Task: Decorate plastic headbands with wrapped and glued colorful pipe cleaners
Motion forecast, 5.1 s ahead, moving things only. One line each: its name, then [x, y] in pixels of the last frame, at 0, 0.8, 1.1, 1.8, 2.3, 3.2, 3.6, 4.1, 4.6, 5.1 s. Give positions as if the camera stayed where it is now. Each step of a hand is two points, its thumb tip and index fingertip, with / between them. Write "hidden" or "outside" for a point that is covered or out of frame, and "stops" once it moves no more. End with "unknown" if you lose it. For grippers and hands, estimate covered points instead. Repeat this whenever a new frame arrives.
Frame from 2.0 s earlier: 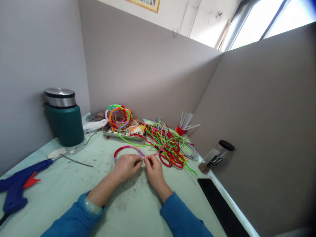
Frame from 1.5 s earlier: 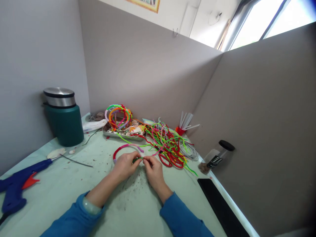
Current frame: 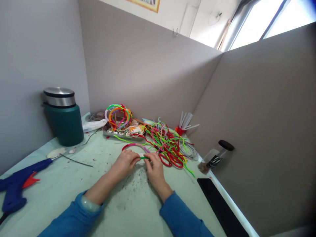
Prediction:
multicolored pipe-cleaner-wrapped headband: [130, 145] [134, 145] [140, 137] [143, 141] [143, 146] [143, 151] stops
left hand: [140, 158]/[141, 159] [141, 158]/[141, 156] [136, 147]/[132, 142] [134, 147]/[134, 146] [135, 147]/[136, 151] [137, 148]/[137, 157] [136, 147]/[136, 154] [138, 149]/[138, 155] stops
right hand: [147, 160]/[144, 156] [145, 160]/[142, 160] [147, 158]/[144, 158] [152, 155]/[151, 155] [153, 155]/[150, 153] [153, 154]/[147, 157] [151, 154]/[146, 159] [153, 154]/[147, 159] [152, 154]/[147, 159] [145, 144]/[143, 145]

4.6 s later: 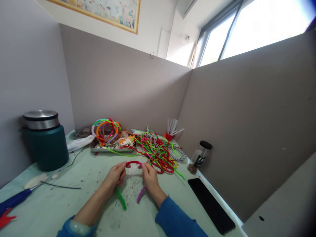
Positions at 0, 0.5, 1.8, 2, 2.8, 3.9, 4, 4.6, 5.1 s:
multicolored pipe-cleaner-wrapped headband: [135, 162] [130, 163] [126, 170] [126, 170] [135, 171] [133, 170] [133, 169] [130, 166] [133, 170]
lime green pipe cleaner: [121, 154] [122, 155] [141, 143] [133, 152] [138, 154] [136, 161] [135, 161] [137, 158] [144, 150]
left hand: [128, 161]/[130, 168] [127, 162]/[129, 168] [129, 165]/[128, 172] [129, 163]/[130, 171] [134, 170]/[133, 172] [133, 172]/[130, 170] [132, 169]/[129, 170] [132, 171]/[130, 170] [132, 170]/[130, 177]
right hand: [143, 164]/[139, 170] [136, 155]/[134, 156] [151, 135]/[152, 136] [142, 147]/[143, 149] [137, 159]/[137, 162] [133, 164]/[135, 168] [133, 164]/[134, 168] [137, 160]/[138, 164] [133, 164]/[134, 167]

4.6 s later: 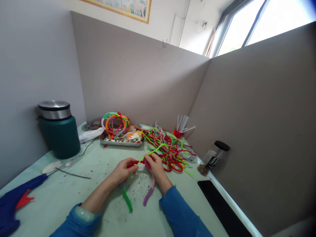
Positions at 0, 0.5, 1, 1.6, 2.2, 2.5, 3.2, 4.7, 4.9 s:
multicolored pipe-cleaner-wrapped headband: [139, 163] [142, 166] [139, 167] [139, 168] [139, 168] [139, 168] [139, 168] [139, 168] [137, 169]
lime green pipe cleaner: [147, 155] [154, 147] [159, 149] [148, 138] [154, 157] [152, 150] [159, 150] [120, 136] [121, 136]
left hand: [140, 166]/[138, 165] [139, 165]/[137, 172] [137, 166]/[139, 170] [132, 155]/[131, 158] [136, 161]/[136, 162] [137, 163]/[138, 165] [136, 164]/[138, 165] [130, 160]/[131, 162] [130, 160]/[130, 162]
right hand: [146, 156]/[146, 159] [141, 159]/[142, 163] [140, 161]/[141, 166] [140, 162]/[139, 164] [142, 159]/[139, 158] [147, 155]/[144, 158] [153, 152]/[151, 158] [146, 159]/[146, 161] [139, 169]/[139, 168]

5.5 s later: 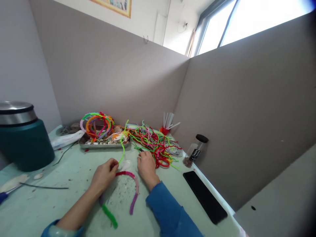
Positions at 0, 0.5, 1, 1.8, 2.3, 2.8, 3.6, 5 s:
lime green pipe cleaner: [121, 140] [122, 143] [122, 143] [118, 150] [119, 151] [119, 152] stops
left hand: [117, 165]/[118, 167] [116, 164]/[117, 166] [116, 164]/[117, 166] [122, 163]/[124, 161] [119, 162]/[121, 164] [118, 160]/[118, 163] [120, 159]/[120, 159] [121, 163]/[123, 165]
right hand: [139, 158]/[139, 157] [148, 155]/[146, 155] [147, 148]/[146, 149] [130, 154]/[131, 155] [131, 160]/[128, 157] [130, 161]/[128, 162] [132, 163]/[130, 163] [126, 164]/[124, 165]

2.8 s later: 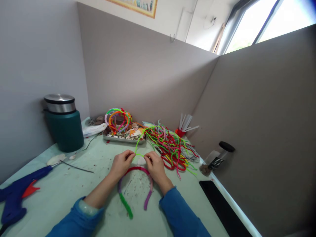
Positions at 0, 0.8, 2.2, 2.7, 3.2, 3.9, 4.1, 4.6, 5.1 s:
left hand: [135, 154]/[135, 157] [137, 154]/[137, 154] [138, 158]/[139, 160] [141, 158]/[139, 159] [139, 158]/[137, 160] [140, 158]/[137, 161] [140, 159]/[138, 161] [140, 158]/[137, 161] [138, 160]/[137, 163]

